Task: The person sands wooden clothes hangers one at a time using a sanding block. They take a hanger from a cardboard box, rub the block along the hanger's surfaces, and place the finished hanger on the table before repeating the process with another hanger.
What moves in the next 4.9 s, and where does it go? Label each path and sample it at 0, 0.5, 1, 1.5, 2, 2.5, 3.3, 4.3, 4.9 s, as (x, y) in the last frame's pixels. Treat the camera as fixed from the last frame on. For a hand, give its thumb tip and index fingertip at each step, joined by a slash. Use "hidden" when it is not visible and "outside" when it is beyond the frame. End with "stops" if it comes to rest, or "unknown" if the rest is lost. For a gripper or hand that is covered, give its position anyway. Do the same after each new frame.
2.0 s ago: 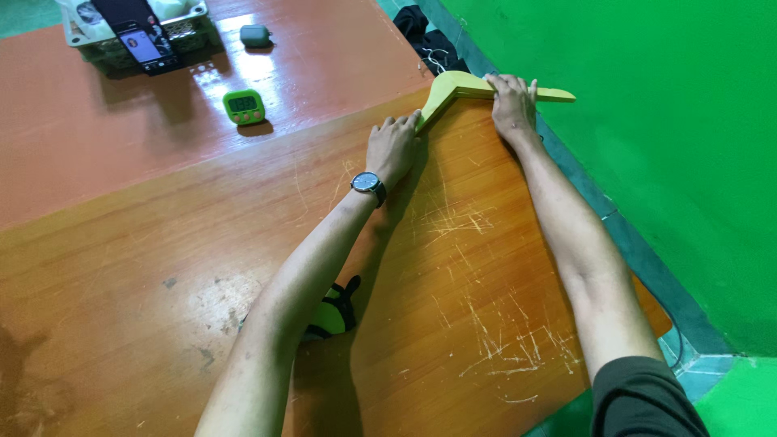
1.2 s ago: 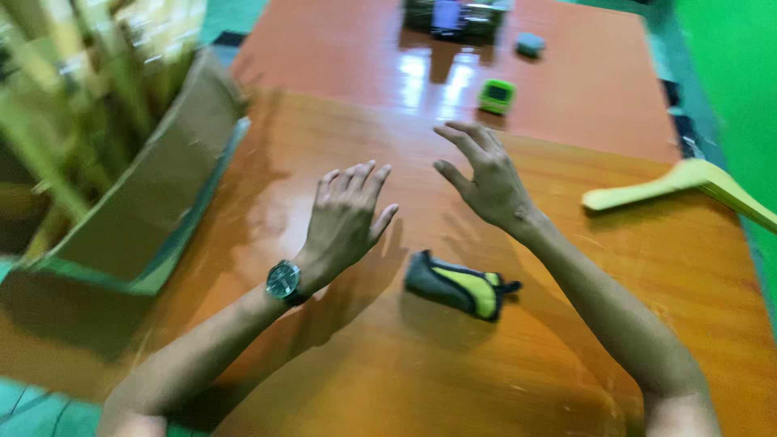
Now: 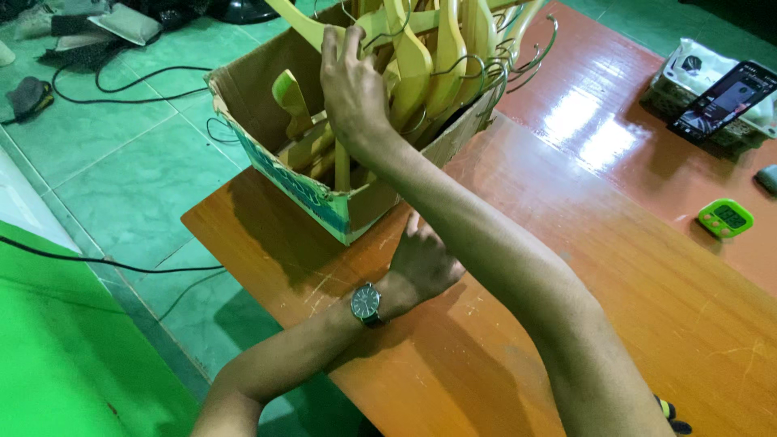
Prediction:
yellow wooden hanger: (338, 44) (352, 81) (531, 95) (631, 294) (690, 336) (670, 332) (671, 355) (682, 361) (686, 358)
grey and green sanding block: (665, 413) (665, 413) (665, 413) (665, 413) (665, 413) (603, 376) (639, 365) (635, 361) (626, 357)
left hand: (466, 253)/(460, 244) (478, 267)/(471, 231) (501, 305)/(510, 271) (532, 313)/(570, 281) (548, 343)/(584, 310) (539, 333)/(569, 306) (542, 352)/(572, 327) (544, 373)/(578, 338) (547, 387)/(585, 341)
right hand: (349, 83)/(339, 27) (364, 23)/outside (542, 72)/outside (630, 326)/(617, 269) (670, 363)/(671, 323) (588, 386)/(608, 350) (633, 370)/(648, 342) (642, 382)/(646, 346) (626, 374)/(641, 344)

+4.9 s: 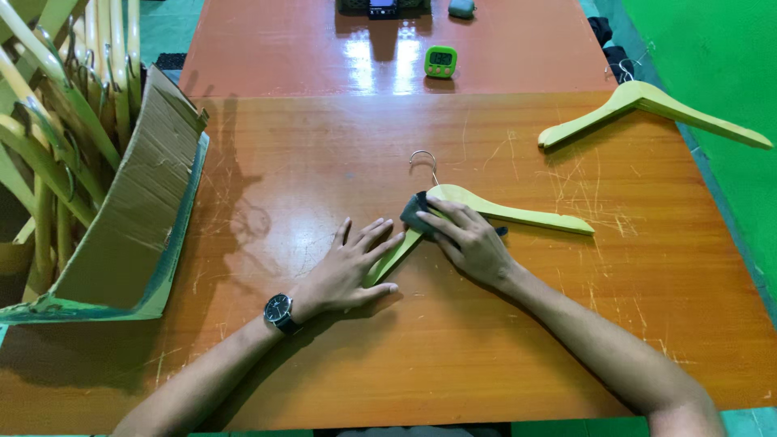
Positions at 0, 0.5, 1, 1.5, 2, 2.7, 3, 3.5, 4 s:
left hand: (396, 289)/(400, 234) (393, 281)/(400, 232) (393, 278)/(394, 226) stops
right hand: (436, 235)/(426, 208) (443, 225)/(435, 200) (431, 245)/(416, 221) (434, 237)/(422, 211) (439, 227)/(430, 201) (439, 227)/(430, 201) (432, 238)/(418, 214) (438, 230)/(427, 203) (433, 238)/(421, 212)

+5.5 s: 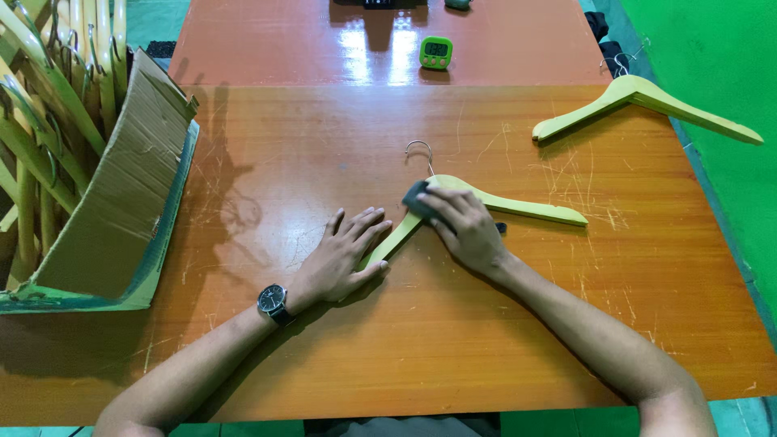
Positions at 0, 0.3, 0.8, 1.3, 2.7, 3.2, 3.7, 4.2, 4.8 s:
right hand: (430, 222)/(420, 195) (433, 220)/(423, 193) (430, 222)/(421, 195) (427, 233)/(413, 206) (433, 217)/(421, 189) (427, 225)/(414, 200) (424, 233)/(410, 207) stops

